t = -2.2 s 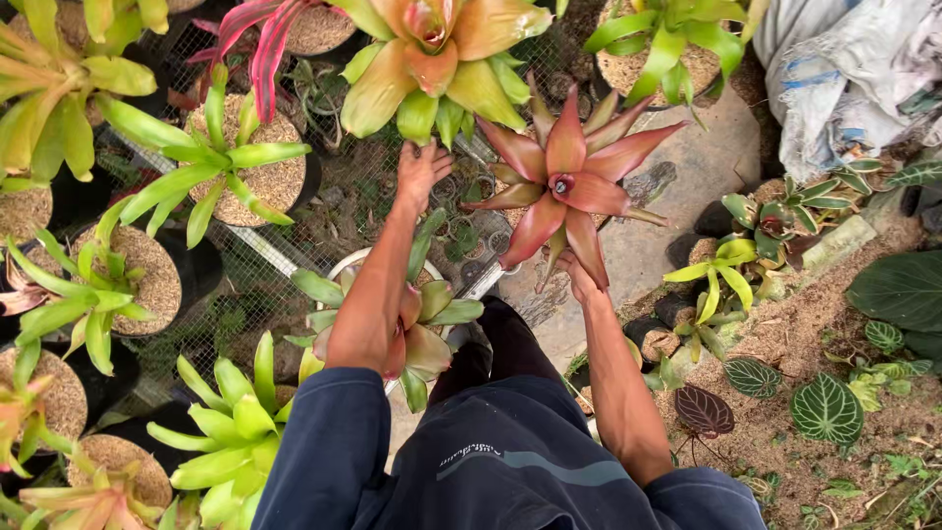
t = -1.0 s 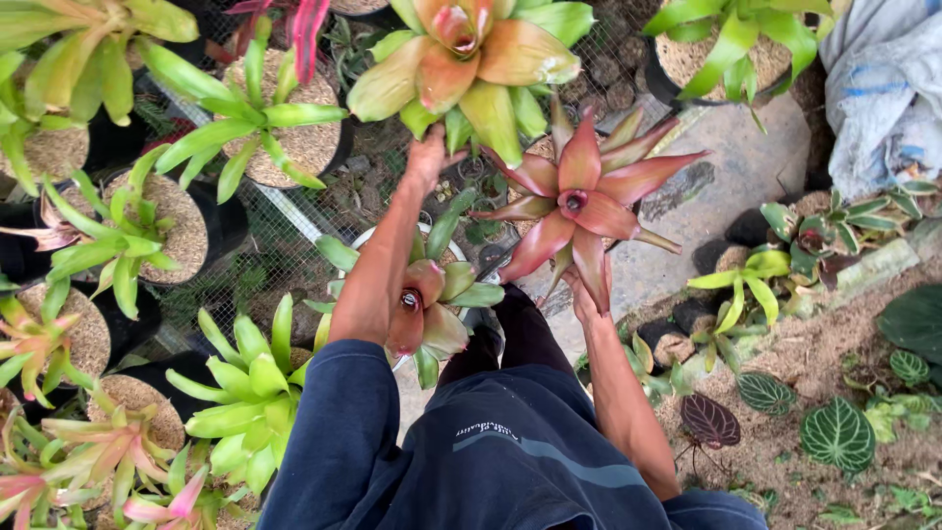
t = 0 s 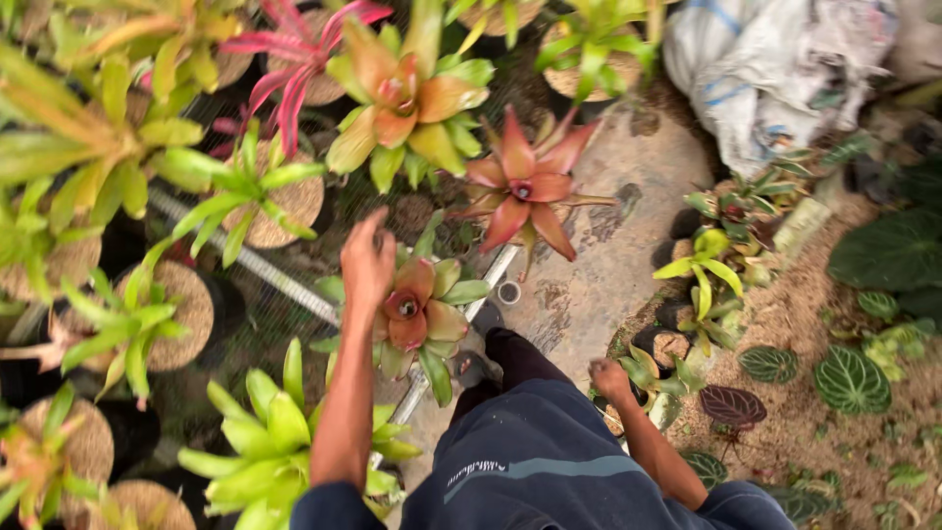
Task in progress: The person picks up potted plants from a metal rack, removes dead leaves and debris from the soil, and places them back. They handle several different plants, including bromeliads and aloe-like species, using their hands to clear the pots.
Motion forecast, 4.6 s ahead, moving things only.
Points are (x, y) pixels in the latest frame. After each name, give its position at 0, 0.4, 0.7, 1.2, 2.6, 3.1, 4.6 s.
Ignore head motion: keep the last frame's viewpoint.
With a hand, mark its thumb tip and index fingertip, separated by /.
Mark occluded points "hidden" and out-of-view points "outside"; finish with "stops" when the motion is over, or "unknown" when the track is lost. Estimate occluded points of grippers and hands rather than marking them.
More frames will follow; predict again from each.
bright green bromeliad in pot: (497, 4) (497, 4) (497, 4) (497, 4) (497, 4) outside outside
left hand: (386, 234)/(383, 212) (480, 360)/(477, 335) (553, 367)/(549, 354) (626, 197)/(623, 196) (567, 136)/(565, 143) (583, 135)/(563, 149) (575, 141)/(560, 143)
right hand: (586, 361)/(582, 355) (593, 434)/(596, 427) (651, 390)/(647, 388) (783, 374)/(773, 373) outside outside outside

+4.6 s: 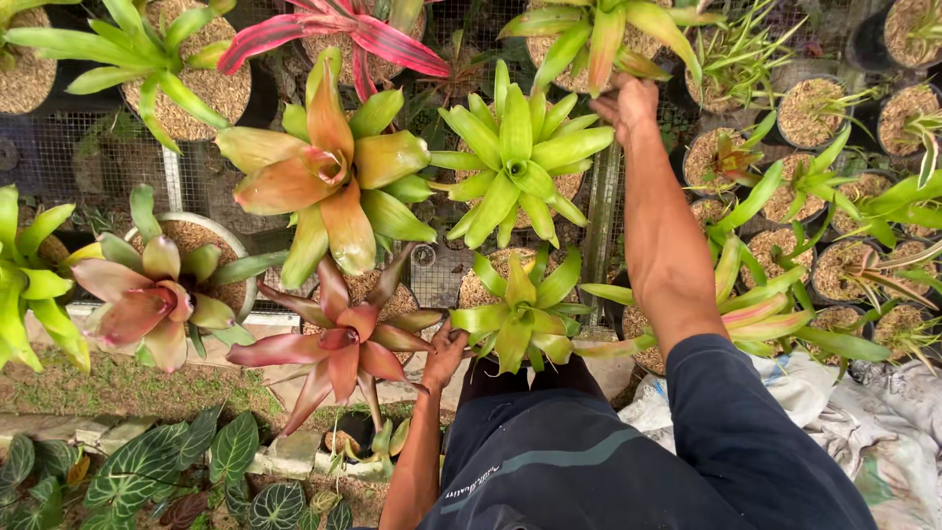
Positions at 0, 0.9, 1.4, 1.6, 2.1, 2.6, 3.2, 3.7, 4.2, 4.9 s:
green bromeliad with pink-tinged leaves in pot: (606, 7) outside outside outside outside outside outside outside (575, 5) (530, 6)
left hand: (467, 329)/(467, 311) outside outside outside outside outside outside outside outside (311, 17)/(309, 2)
right hand: (617, 73)/(622, 70) (627, 248)/(629, 231) (655, 309)/(657, 294) (660, 308)/(664, 294) (658, 213)/(660, 205) (632, 164)/(634, 148) (633, 160)/(634, 145) (625, 82)/(648, 81) (598, 82)/(604, 74) (568, 76)/(561, 77)

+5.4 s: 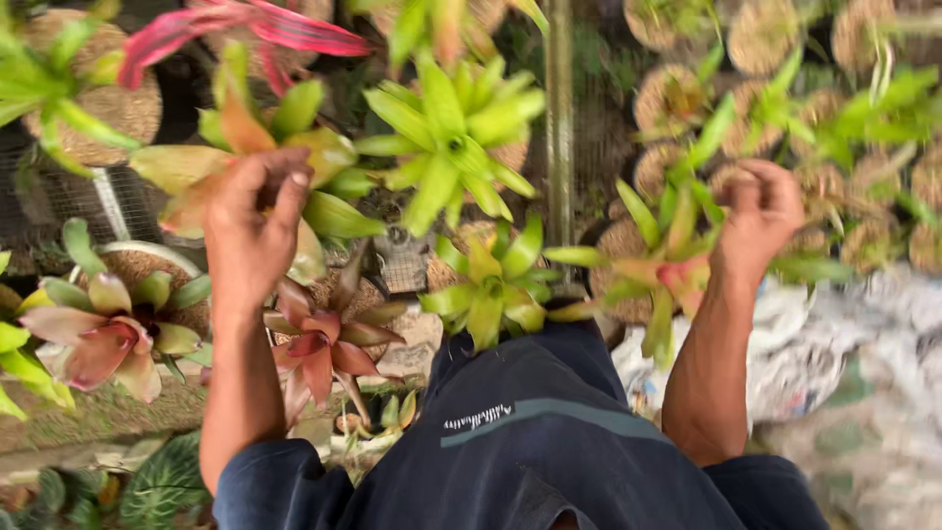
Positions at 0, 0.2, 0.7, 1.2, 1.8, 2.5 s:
yellow-green bromeliad with pink center in pot: (667, 274) (667, 274) (667, 274) (644, 261) (667, 359) (669, 354)
left hand: (295, 174)/(297, 158) (427, 258)/(434, 246) (604, 339)/(586, 320) (595, 295)/(581, 277) (594, 389)/(604, 370) (568, 375)/(562, 346)
right hand: (743, 177)/(742, 171) (787, 319)/(780, 322) (660, 347)/(654, 345) (696, 378)/(690, 374) (706, 351)/(692, 325) (707, 375)/(680, 361)

